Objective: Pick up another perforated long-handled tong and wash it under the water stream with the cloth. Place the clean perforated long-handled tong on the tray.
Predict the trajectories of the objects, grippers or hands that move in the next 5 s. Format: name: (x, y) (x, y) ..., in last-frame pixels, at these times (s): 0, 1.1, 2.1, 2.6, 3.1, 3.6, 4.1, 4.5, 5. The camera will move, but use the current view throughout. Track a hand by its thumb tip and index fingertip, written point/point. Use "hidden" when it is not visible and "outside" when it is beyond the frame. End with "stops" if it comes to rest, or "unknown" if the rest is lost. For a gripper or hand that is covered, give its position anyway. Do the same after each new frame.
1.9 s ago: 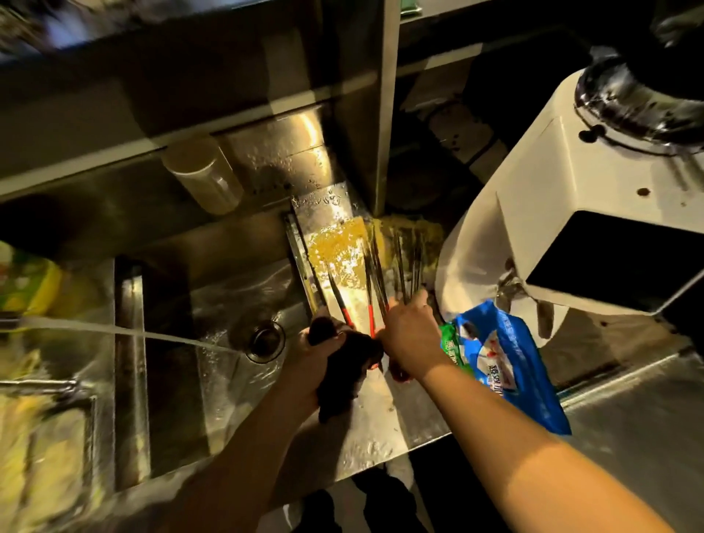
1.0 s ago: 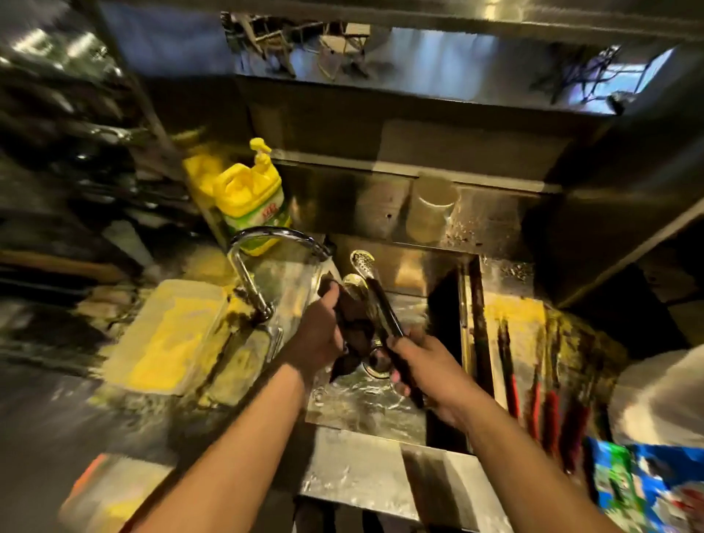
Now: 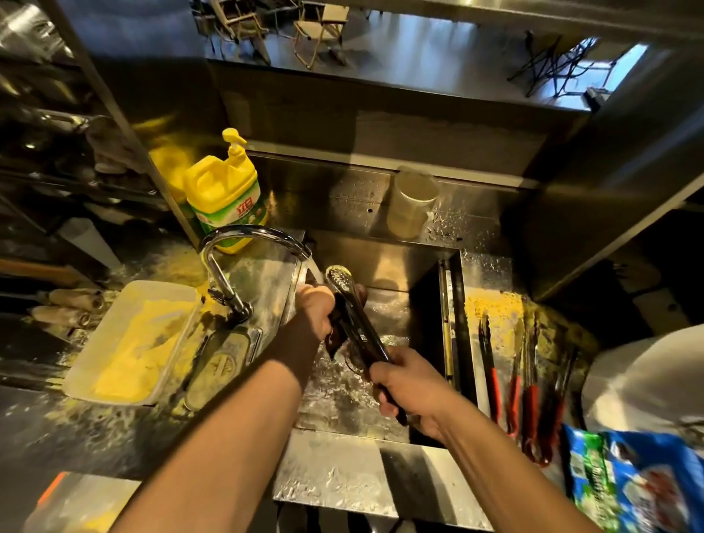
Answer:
dark brown cloth: (343, 319) (355, 319) (336, 309) (353, 338) (503, 387) outside outside outside outside
perforated steel tongs: (364, 332) (376, 327) (419, 324) (416, 313) (680, 415) hidden hidden hidden hidden
left hand: (338, 292)/(348, 294) (346, 293)/(349, 286) (331, 282)/(330, 292) (359, 301)/(354, 296) (523, 361)/(517, 357) outside outside outside outside
right hand: (368, 377)/(365, 369) (381, 370)/(376, 366) (418, 367)/(413, 357) (445, 349)/(453, 291) (597, 447)/(589, 424) outside unknown

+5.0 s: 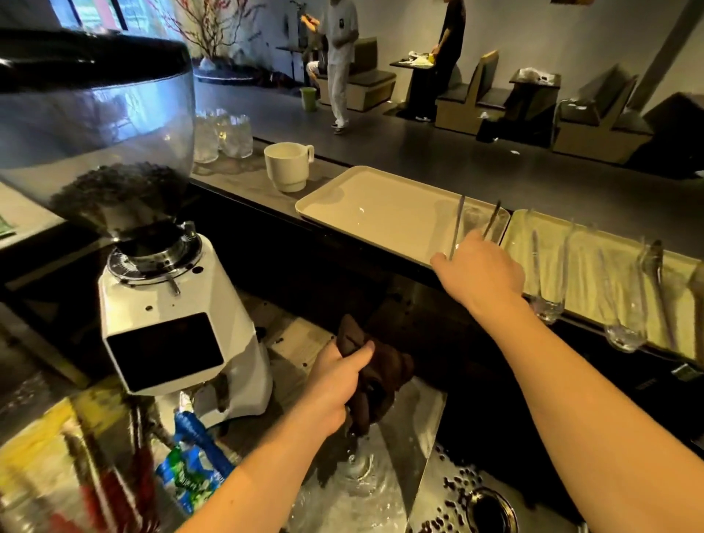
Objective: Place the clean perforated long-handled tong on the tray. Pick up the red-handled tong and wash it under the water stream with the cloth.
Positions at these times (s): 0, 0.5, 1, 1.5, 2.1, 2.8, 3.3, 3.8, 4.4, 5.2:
dark brown cloth: (374, 374) (237, 452) outside outside outside outside outside outside outside outside
red-handled tongs: (123, 478) (123, 478) (123, 478) (123, 466) (122, 450) outside outside outside outside outside
left hand: (373, 344)/(374, 340) (222, 418)/(235, 413) outside outside outside outside outside outside outside outside
right hand: (443, 250)/(471, 248) (262, 390)/(273, 400) outside (105, 506)/(126, 491) (119, 478)/(124, 473) outside outside outside outside outside

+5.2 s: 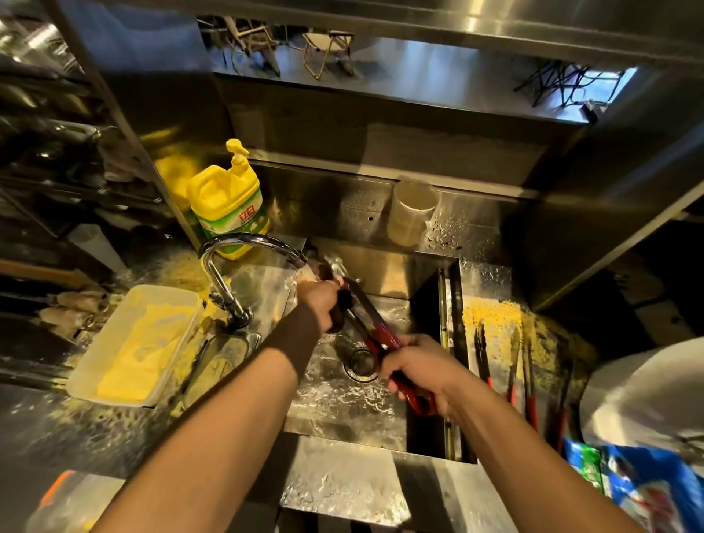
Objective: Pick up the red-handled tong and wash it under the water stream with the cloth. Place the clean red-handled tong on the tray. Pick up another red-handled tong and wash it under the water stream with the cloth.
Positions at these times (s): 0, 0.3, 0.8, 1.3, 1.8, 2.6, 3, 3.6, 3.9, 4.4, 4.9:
dark brown cloth: (336, 297) (347, 300) (327, 325) (379, 349) outside outside outside outside outside (510, 436) (430, 410)
red-handled tongs: (376, 335) (374, 327) (408, 333) (442, 333) outside hidden outside outside outside hidden hidden
small red-handled tongs: (497, 371) (497, 371) (497, 371) (497, 371) (497, 371) (497, 371) (497, 371) (497, 371) (497, 371) (497, 371) (495, 392)
left hand: (340, 291)/(335, 286) (351, 295)/(348, 292) (324, 301)/(321, 306) (394, 322)/(390, 317) outside outside outside outside outside (521, 407)/(526, 409) (440, 382)/(432, 385)
right hand: (377, 378)/(372, 358) (373, 369)/(369, 352) (399, 365)/(399, 358) (437, 376)/(439, 347) outside unknown

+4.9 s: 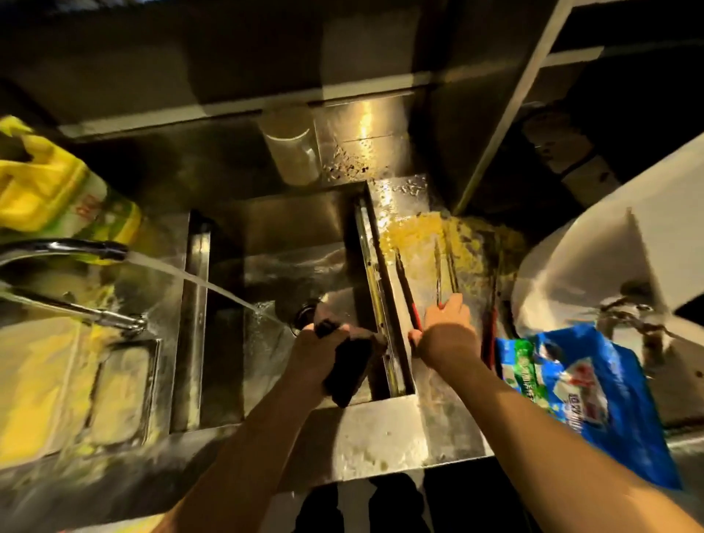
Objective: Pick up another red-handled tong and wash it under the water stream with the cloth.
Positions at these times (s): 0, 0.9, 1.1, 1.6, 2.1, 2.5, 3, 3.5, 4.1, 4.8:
dark brown cloth: (348, 360) (197, 325) (191, 296) (227, 294) (231, 323) (219, 324) (223, 320) (219, 296) (218, 289) (230, 331)
small red-handled tongs: (426, 313) (217, 323) (216, 321) (221, 313) (253, 302) (253, 306) (222, 318) (212, 322) (205, 318) (273, 286)
left hand: (350, 330)/(348, 333) (190, 290)/(192, 294) (185, 284)/(185, 275) (199, 271)/(209, 269) (202, 289)/(214, 299) (197, 301)/(214, 301) (210, 283)/(210, 283) (208, 283)/(202, 267) (207, 272)/(208, 265) (226, 301)/(229, 299)
right hand: (414, 326)/(430, 315) (196, 346)/(193, 353) (188, 344)/(194, 342) (203, 343)/(211, 337) (227, 311)/(239, 313) (237, 338)/(244, 290) (211, 361)/(218, 344) (199, 354)/(206, 346) (202, 346)/(206, 338) (300, 307)/(299, 254)

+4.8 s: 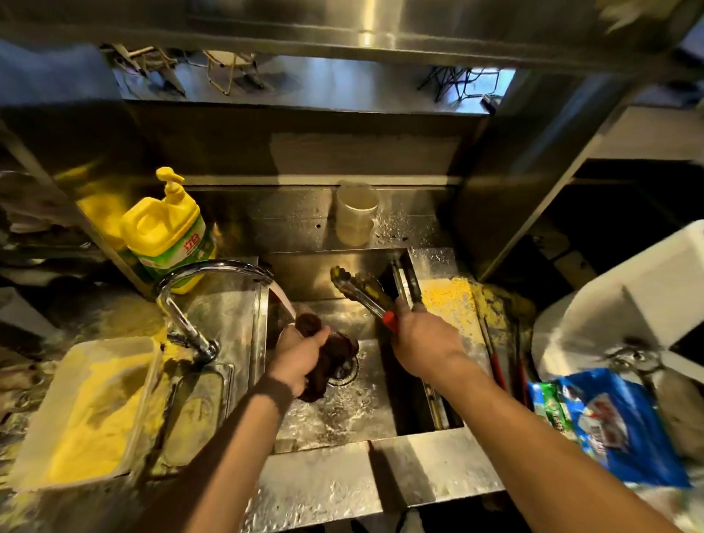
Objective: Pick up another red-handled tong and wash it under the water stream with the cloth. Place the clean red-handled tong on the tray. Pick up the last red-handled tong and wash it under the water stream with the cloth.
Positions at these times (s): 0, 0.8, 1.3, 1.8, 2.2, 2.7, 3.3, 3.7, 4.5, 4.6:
dark brown cloth: (326, 354) (600, 424) outside outside outside outside outside outside (484, 392) (484, 384)
small red-handled tongs: (385, 315) outside outside hidden hidden hidden hidden hidden hidden hidden
red-handled tongs: (505, 352) (505, 352) (505, 352) (505, 352) (505, 352) (505, 352) (505, 352) (505, 352) (508, 375) (500, 370)
left hand: (329, 327)/(324, 327) (617, 395)/(613, 396) outside outside outside outside outside outside (488, 368)/(484, 379) (489, 361)/(487, 372)
right hand: (401, 335)/(399, 294) outside outside unknown

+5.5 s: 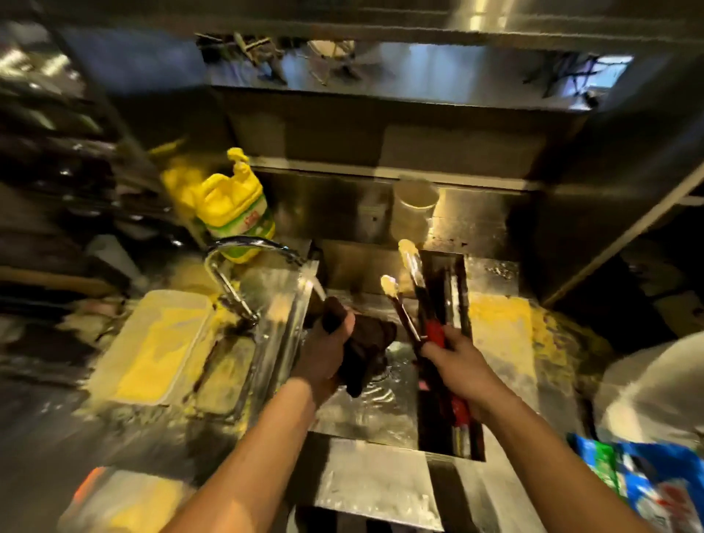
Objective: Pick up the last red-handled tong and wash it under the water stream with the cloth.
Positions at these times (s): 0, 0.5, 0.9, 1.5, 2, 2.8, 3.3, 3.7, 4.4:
dark brown cloth: (361, 345) (315, 329) (330, 311) (313, 317) (334, 325) (341, 307) (339, 316) (305, 317) (411, 331)
red-handled tongs: (429, 330) (339, 336) (354, 344) (394, 344) (386, 333) (366, 329) (366, 332) (411, 323) (460, 331)
left hand: (354, 314)/(361, 318) (323, 310)/(324, 311) (328, 302)/(329, 294) (306, 295)/(307, 305) (322, 304)/(331, 308) (347, 304)/(350, 298) (341, 300)/(350, 299) (314, 304)/(313, 311) (422, 316)/(418, 308)
right hand: (418, 348)/(418, 338) (330, 339)/(325, 344) (342, 350)/(334, 351) (391, 349)/(378, 359) (360, 348)/(376, 327) (359, 369)/(358, 352) (360, 374)/(360, 362) (407, 363)/(404, 353) (463, 382)/(497, 326)

